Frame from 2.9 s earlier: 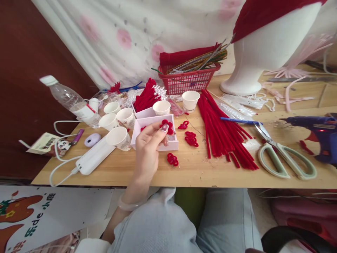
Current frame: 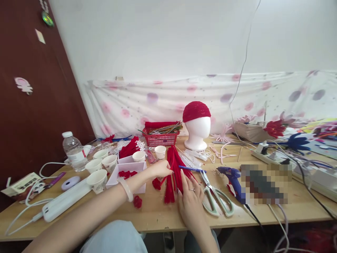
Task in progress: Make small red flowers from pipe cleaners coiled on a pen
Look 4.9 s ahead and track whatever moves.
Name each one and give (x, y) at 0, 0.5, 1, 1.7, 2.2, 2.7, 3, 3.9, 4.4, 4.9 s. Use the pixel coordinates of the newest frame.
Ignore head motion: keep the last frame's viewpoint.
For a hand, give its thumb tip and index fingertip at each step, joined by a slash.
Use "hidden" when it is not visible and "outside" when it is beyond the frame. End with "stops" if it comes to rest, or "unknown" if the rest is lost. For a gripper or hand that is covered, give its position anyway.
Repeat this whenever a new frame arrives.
red pipe cleaner: hidden (185, 189) (186, 181) (203, 172) (164, 152) (151, 154) (150, 154) (154, 154) (155, 159) (157, 159)
blue pen: (191, 169) (191, 169) (194, 168) (174, 168) (162, 167) (153, 153) (150, 149) (155, 154) (156, 159) (158, 159)
left hand: (175, 176)/(173, 172) (183, 169)/(183, 163) (187, 170)/(187, 163) (163, 164)/(167, 168) (157, 165)/(157, 168) (144, 155)/(149, 155) (143, 150)/(145, 152) (146, 156)/(148, 157) (152, 159)/(149, 160) (152, 160)/(152, 162)
right hand: (183, 191)/(181, 171) (186, 188)/(186, 174) (180, 188)/(182, 177) (186, 181)/(186, 164) (161, 161)/(153, 160) (162, 153)/(158, 157) (159, 162)/(156, 167) (162, 146)/(166, 154) (155, 166)/(159, 167) (162, 161)/(161, 158)

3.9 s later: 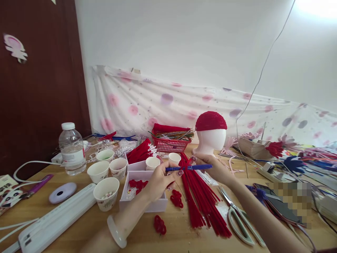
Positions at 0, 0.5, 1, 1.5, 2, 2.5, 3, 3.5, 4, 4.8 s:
red pipe cleaner: (184, 167) (184, 173) (188, 174) (189, 177) (184, 179) (190, 180) (196, 189) (187, 174) (198, 188) (196, 187)
blue pen: (189, 168) (183, 172) (189, 174) (190, 177) (189, 180) (194, 180) (205, 193) (190, 174) (205, 191) (199, 190)
left hand: (184, 171)/(177, 170) (181, 172)/(175, 173) (185, 175)/(180, 176) (188, 178)/(181, 178) (189, 180)/(182, 180) (192, 184)/(189, 174) (199, 191)/(192, 188) (187, 176)/(183, 173) (196, 187)/(190, 184) (196, 186)/(191, 187)
right hand: (193, 158)/(195, 168) (186, 182)/(190, 184) (197, 177)/(191, 172) (198, 179)/(193, 177) (189, 181)/(189, 182) (195, 180)/(191, 179) (198, 185)/(204, 198) (187, 178)/(189, 190) (202, 186)/(221, 196) (205, 196)/(225, 202)

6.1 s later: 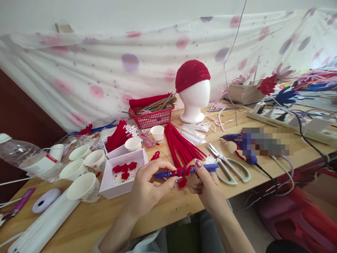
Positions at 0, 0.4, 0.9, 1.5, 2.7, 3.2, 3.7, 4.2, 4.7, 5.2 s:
red pipe cleaner: (182, 172) (180, 173) (178, 177) (178, 182) (178, 171) (180, 170) (182, 174) (182, 177) (184, 178) (181, 175)
blue pen: (186, 171) (186, 172) (182, 175) (182, 179) (185, 169) (186, 168) (186, 172) (189, 174) (191, 174) (188, 173)
left hand: (176, 176)/(176, 172) (177, 178)/(177, 173) (178, 181)/(175, 177) (176, 185)/(172, 185) (180, 173)/(175, 171) (174, 170)/(176, 169) (181, 178)/(175, 174) (180, 179)/(179, 176) (182, 182)/(187, 176) (181, 179)/(185, 170)
right hand: (195, 160)/(201, 179) (192, 160)/(198, 179) (189, 162)/(192, 178) (187, 167)/(192, 183) (180, 176)/(180, 191) (185, 175)/(178, 183) (191, 170)/(188, 170) (192, 174)/(189, 173) (192, 174)/(188, 173) (188, 172)/(183, 172)

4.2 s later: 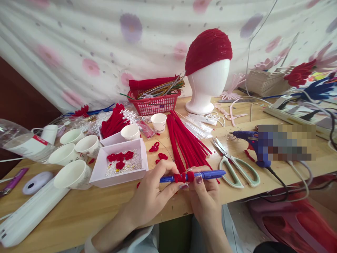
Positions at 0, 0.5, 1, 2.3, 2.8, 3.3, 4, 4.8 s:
red pipe cleaner: (183, 177) (184, 179) (181, 174) (180, 184) (172, 178) (155, 195) (175, 192) (160, 181)
blue pen: (192, 176) (193, 177) (190, 174) (203, 177) (195, 172) (218, 133) (205, 141) (205, 141)
left hand: (180, 180)/(179, 177) (182, 183)/(189, 177) (181, 179)/(187, 170) (197, 192)/(186, 193) (184, 180)/(179, 181) (175, 174)/(174, 184) (184, 167)/(179, 182) (180, 159)/(174, 176)
right hand: (195, 176)/(190, 172) (195, 176)/(190, 173) (190, 173)/(184, 170) (196, 173)/(192, 175) (194, 166)/(198, 181) (213, 128)/(218, 139) (183, 181)/(178, 167) (215, 180)/(209, 160)

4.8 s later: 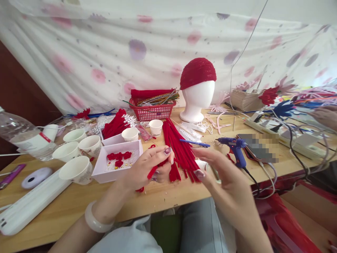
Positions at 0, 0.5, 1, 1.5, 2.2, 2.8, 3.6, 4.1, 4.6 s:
red pipe cleaner: (158, 167) (171, 172) (174, 174) (176, 167) (177, 169) (177, 171) (186, 180) (179, 175) (179, 177)
left hand: (173, 150)/(168, 164) (173, 155)/(171, 164) (175, 157)/(171, 167) (180, 171)/(178, 170) (177, 168)/(178, 167) (179, 167)/(177, 170) (181, 176)/(182, 173) (182, 178)/(178, 175) (184, 182)/(177, 178)
right hand: (198, 167)/(194, 153) (181, 163)/(177, 167) (174, 176)/(172, 176) (183, 175)/(178, 173) (185, 175)/(179, 171) (187, 176)/(179, 180) (188, 180)/(184, 178) (178, 183)/(181, 189) (182, 182)/(182, 190)

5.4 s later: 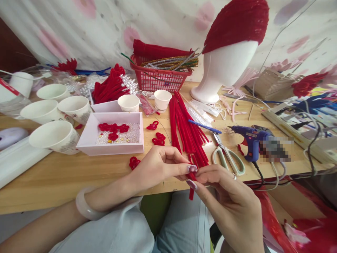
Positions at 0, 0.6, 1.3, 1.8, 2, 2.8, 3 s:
red pipe cleaner: (192, 177) (193, 166) (194, 176) (193, 176) (192, 180) (200, 190) (195, 180)
left hand: (201, 173)/(189, 168) (194, 164)/(191, 164) (198, 171)/(199, 171) (201, 171)/(199, 172) (205, 170)/(197, 175) (205, 183)/(189, 186) (197, 175)/(189, 178)
right hand: (193, 181)/(195, 186) (197, 173)/(197, 183) (190, 173)/(199, 166) (189, 173)/(190, 176) (197, 173)/(195, 186) (202, 171)/(202, 187) (205, 164)/(206, 180)

